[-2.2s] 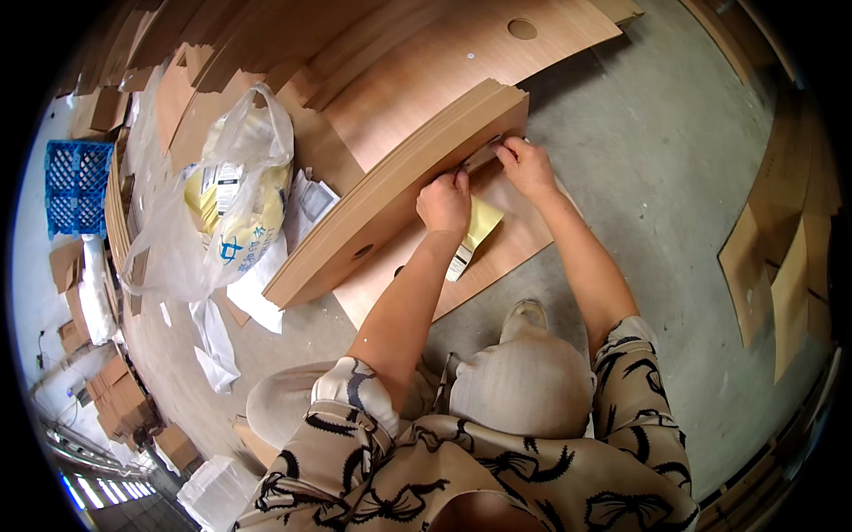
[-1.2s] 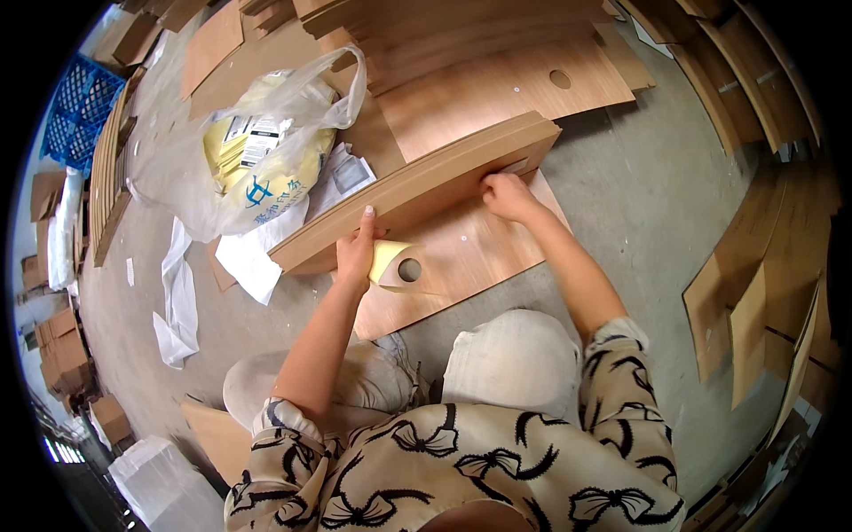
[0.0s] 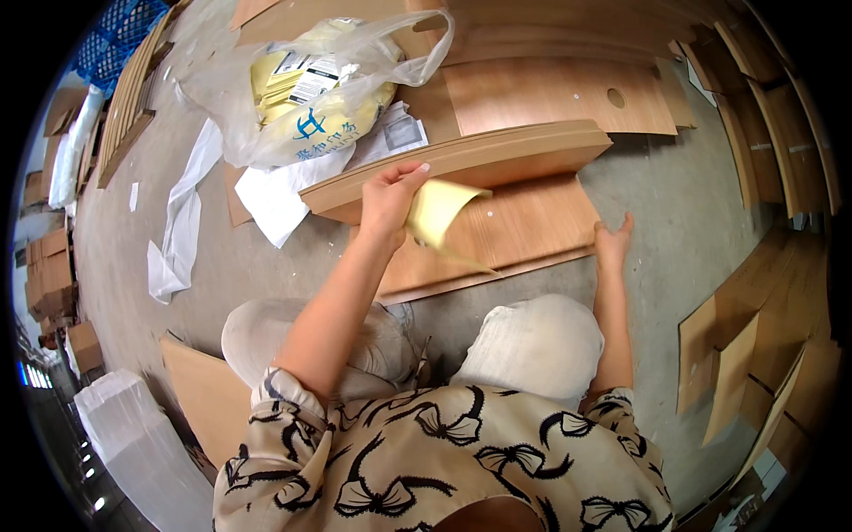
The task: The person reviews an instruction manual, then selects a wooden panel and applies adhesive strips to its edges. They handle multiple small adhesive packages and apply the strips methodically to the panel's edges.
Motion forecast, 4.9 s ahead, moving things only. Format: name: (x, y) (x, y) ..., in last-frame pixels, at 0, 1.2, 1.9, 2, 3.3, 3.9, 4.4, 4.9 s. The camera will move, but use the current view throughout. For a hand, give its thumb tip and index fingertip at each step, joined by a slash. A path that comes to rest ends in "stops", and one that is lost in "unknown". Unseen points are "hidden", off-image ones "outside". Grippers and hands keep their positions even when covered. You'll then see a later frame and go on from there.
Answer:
white warning sticker: hidden (488, 235) (519, 205) (517, 204) (538, 171) (526, 169) (538, 163) (543, 167)
yellow backing strip: (441, 213) (486, 233) (479, 257) (478, 257) (502, 228) (477, 253) (417, 246) (416, 249)
left hand: (428, 169)/(428, 170) (478, 208)/(494, 213) (500, 207)/(497, 204) (503, 205)/(497, 203) (520, 174)/(507, 178) (515, 202)/(508, 193) (404, 181)/(409, 200) (402, 185)/(400, 194)
right hand: (606, 222)/(630, 211) (499, 231)/(502, 224) (532, 202)/(528, 192) (531, 203)/(527, 192) (553, 164)/(557, 168) (536, 176)/(538, 175) (524, 181)/(523, 180) (593, 142)/(594, 145)

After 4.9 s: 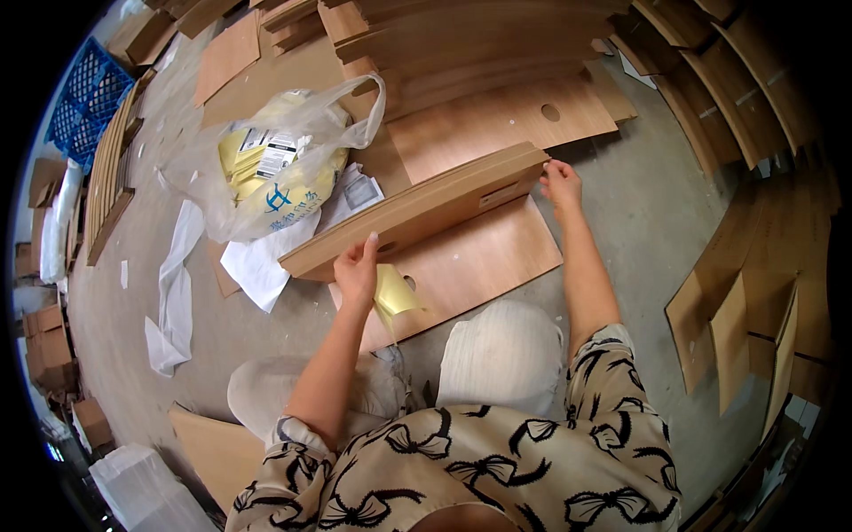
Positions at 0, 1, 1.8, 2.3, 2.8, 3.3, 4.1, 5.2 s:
wooden panel with round hole: (426, 223) (458, 254) (444, 276) stops
white warning sticker: hidden hidden (482, 276) (475, 262) (475, 271) (535, 220) (484, 265) (494, 200)
yellow backing strip: (394, 293) (415, 289) (484, 241) (475, 263) (481, 250) (435, 295) (288, 327) (288, 327)
left hand: (372, 236)/(372, 244) (420, 240)/(417, 239) (480, 270)/(491, 235) (479, 252)/(494, 243) (464, 224)/(493, 252) (434, 277)/(439, 275) (474, 258)/(466, 248) (482, 207)/(475, 210)
right hand: (544, 161)/(546, 162) (558, 210)/(563, 207) (499, 222)/(491, 224) (490, 257)/(488, 249) (489, 267)/(489, 259) (546, 229)/(550, 221) (496, 251)/(491, 241) (514, 189)/(517, 186)

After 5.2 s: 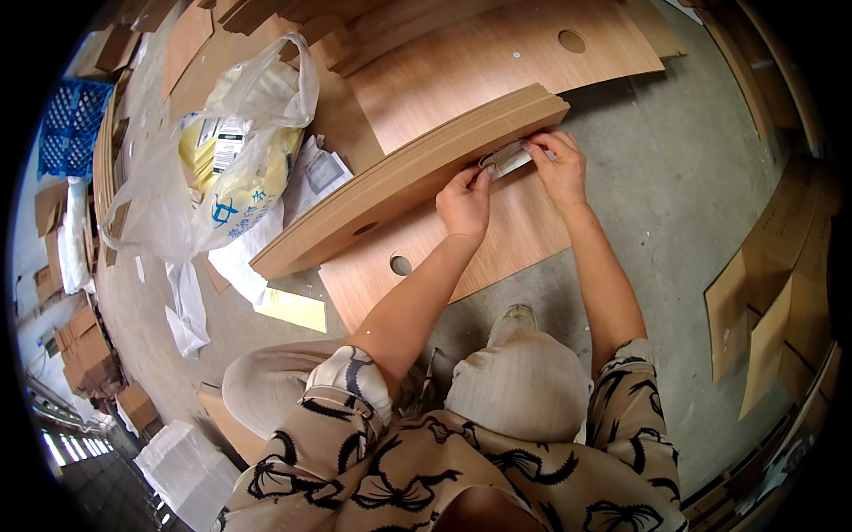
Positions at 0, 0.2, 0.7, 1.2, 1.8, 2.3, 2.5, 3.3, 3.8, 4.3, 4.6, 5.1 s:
wooden panel with round hole: (410, 197) (410, 197) (410, 197) (410, 197) (410, 197) (410, 197) (410, 197) (395, 215) (440, 241) (429, 262) stops
strip of warning labels: hidden hidden hidden hidden hidden hidden hidden hidden hidden (255, 130) (249, 139) (208, 174)
left hand: (489, 169)/(481, 172) (489, 167)/(478, 170) (489, 167)/(478, 171) (449, 200)/(440, 208) (353, 286)/(352, 269) (300, 284)/(287, 249) (308, 285)/(292, 253) (309, 291)/(303, 272) (235, 250)/(229, 244) (263, 149)/(245, 150) (250, 148)/(234, 149) (199, 198)/(195, 187)
right hand: (531, 145)/(535, 142) (532, 144)/(538, 144) (506, 159)/(516, 162) (501, 160)/(505, 157) (544, 156)/(545, 144) (471, 191)/(463, 165) (473, 197)/(452, 164) (473, 204)/(455, 172) (512, 255)/(507, 244) (492, 288)/(487, 273) (488, 288)/(483, 273) (393, 275)/(392, 261)

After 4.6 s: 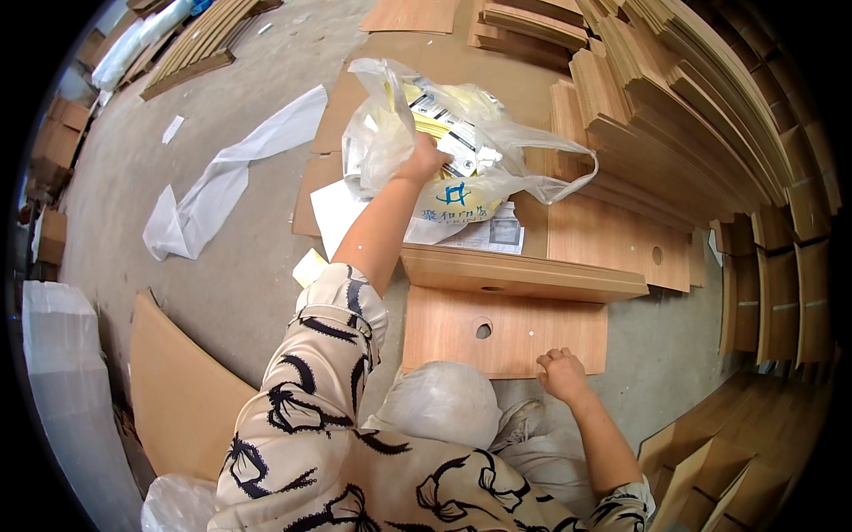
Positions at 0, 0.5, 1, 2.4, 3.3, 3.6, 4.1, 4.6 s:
strip of warning labels: (457, 150) (443, 146) (506, 308) (525, 280) (550, 285) (488, 318) (543, 306) (533, 317)
left hand: (456, 159)/(433, 142) (418, 153)/(411, 139) (465, 325)/(472, 305) (511, 255)/(516, 219) (516, 318)/(533, 275) (497, 306)/(518, 277) (529, 291)/(544, 256) (537, 312)/(550, 290)
right hand: (541, 375)/(542, 364) (528, 334)/(525, 324) (532, 286)/(524, 274) (556, 298)/(563, 268) (603, 268)/(606, 253) (569, 316)/(601, 265) (554, 308)/(545, 299) (554, 311)/(556, 292)

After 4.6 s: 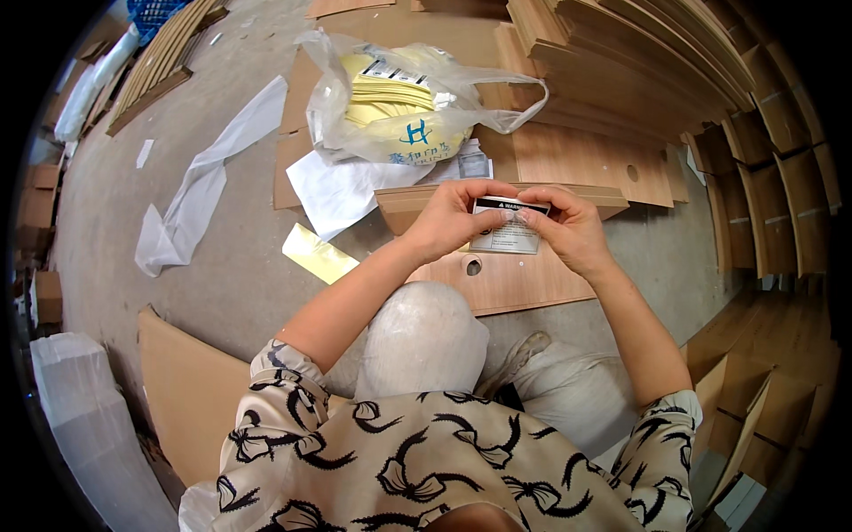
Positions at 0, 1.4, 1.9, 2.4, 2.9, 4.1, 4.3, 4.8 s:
strip of warning labels: (506, 226) (494, 238) (505, 245) (492, 242) (490, 242) (516, 270) (512, 275) (493, 277)
left hand: (508, 219)/(516, 198) (487, 210)/(496, 201) (486, 208)/(492, 200) (483, 214)/(483, 204) (484, 217)/(483, 204) (508, 227)/(513, 215) (507, 225)/(510, 216) (491, 231)/(493, 208)
right hand: (525, 215)/(522, 198) (506, 230)/(502, 216) (508, 228)/(511, 218) (508, 231)/(505, 224) (503, 237)/(502, 230) (527, 252)/(528, 244) (523, 254)/(522, 243) (511, 257)/(496, 239)

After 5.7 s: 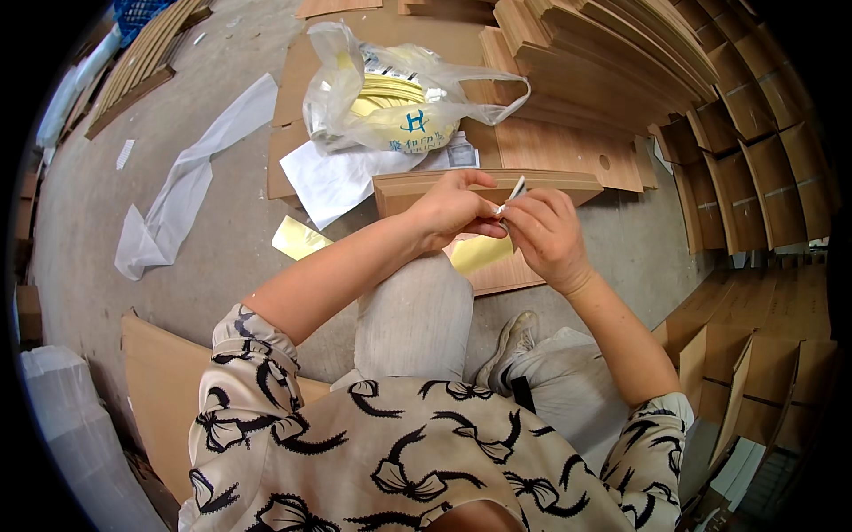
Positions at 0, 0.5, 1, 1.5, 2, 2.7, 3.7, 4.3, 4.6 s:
strip of warning labels: (499, 229) (519, 234) (523, 243) (521, 234) (508, 239) (502, 239) (517, 238) (504, 250) (502, 246)
left hand: (493, 207)/(493, 188) (504, 211)/(509, 172) (506, 229)/(523, 205) (511, 224)/(525, 207) (509, 203)/(516, 206) (502, 208)/(511, 209) (513, 202)/(514, 210) (518, 210)/(519, 220) (516, 213)/(515, 223)
right hand: (514, 225)/(512, 209) (527, 205)/(521, 192) (539, 216)/(539, 205) (536, 221)/(540, 206) (533, 234)/(529, 215) (523, 237)/(517, 219) (546, 222)/(544, 196) (535, 226)/(539, 213) (533, 225)/(539, 214)

